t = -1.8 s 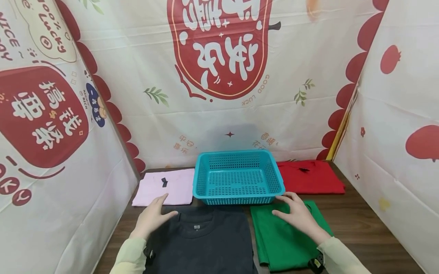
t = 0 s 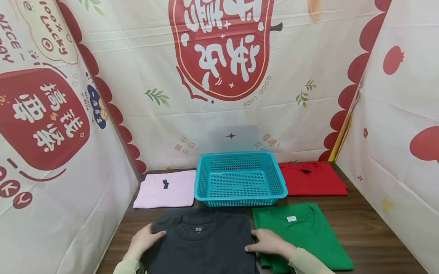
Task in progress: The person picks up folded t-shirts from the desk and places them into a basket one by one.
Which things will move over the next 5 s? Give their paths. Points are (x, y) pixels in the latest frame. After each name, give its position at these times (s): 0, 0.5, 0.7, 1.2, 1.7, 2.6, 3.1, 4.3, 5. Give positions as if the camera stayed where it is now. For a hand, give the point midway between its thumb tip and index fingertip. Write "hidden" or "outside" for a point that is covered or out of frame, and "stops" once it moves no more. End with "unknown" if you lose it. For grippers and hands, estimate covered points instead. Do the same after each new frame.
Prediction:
right hand: (252, 243) (249, 240) (248, 238) (245, 234) (244, 234) (243, 236) stops

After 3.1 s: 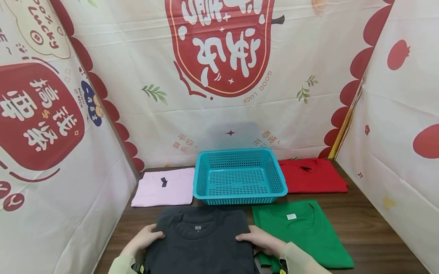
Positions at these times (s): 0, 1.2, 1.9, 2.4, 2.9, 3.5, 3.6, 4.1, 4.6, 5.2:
dark gray folded t-shirt: (200, 246) (199, 246) (196, 247) (193, 245) (190, 244) (189, 241) (189, 241) (194, 233) (203, 224) (214, 209)
left hand: (170, 231) (167, 230) (164, 229) (159, 227) (154, 226) (152, 222) (152, 221) (155, 215) (164, 207) (175, 193)
right hand: (242, 235) (244, 234) (244, 236) (242, 236) (241, 235) (241, 229) (241, 229) (247, 221) (256, 211) (267, 196)

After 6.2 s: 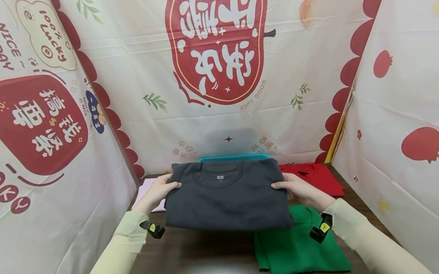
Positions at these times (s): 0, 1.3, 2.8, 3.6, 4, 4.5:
dark gray folded t-shirt: (227, 195) (235, 179) (235, 169) (238, 170) stops
left hand: (188, 181) (199, 170) (205, 158) (211, 157) (212, 159) (214, 161)
right hand: (276, 182) (280, 165) (276, 152) (277, 152) (275, 153) (273, 154)

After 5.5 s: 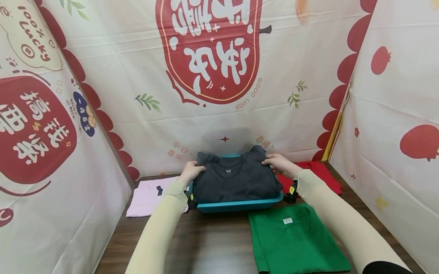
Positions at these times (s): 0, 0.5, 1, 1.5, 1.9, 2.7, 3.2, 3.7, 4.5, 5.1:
left hand: (212, 169) (212, 171) (214, 175) (214, 176) (214, 176) (214, 179) (211, 177) (210, 175) (215, 170) (222, 181)
right hand: (270, 159) (268, 163) (268, 167) (268, 169) (267, 171) (267, 175) (269, 176) (269, 175) (264, 171) (263, 176)

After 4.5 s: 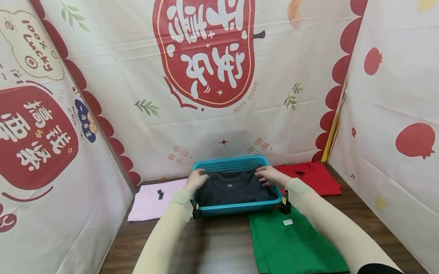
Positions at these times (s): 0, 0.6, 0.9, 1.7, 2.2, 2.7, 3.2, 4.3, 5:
left hand: (214, 173) (221, 183) (220, 184) (221, 183) (231, 174) (249, 190) (267, 225) (262, 235) (265, 236)
right hand: (263, 172) (261, 178) (260, 179) (260, 179) (263, 171) (292, 181) (323, 209) (334, 227) (332, 229)

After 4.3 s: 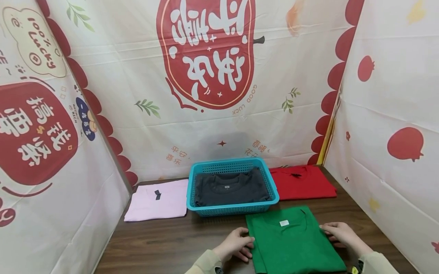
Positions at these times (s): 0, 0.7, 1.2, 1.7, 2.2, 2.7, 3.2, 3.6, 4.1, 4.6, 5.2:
green folded t-shirt: (292, 240) (292, 240) (292, 240) (291, 240) (288, 242) (280, 244) (271, 246) (263, 246) (249, 248) (244, 248) (243, 247)
left hand: (259, 235) (262, 236) (264, 242) (264, 245) (259, 246) (252, 247) (244, 250) (235, 249) (221, 250) (216, 250) (212, 241)
right hand: (329, 228) (327, 229) (326, 230) (326, 233) (323, 235) (316, 237) (309, 239) (300, 240) (287, 241) (281, 241) (283, 234)

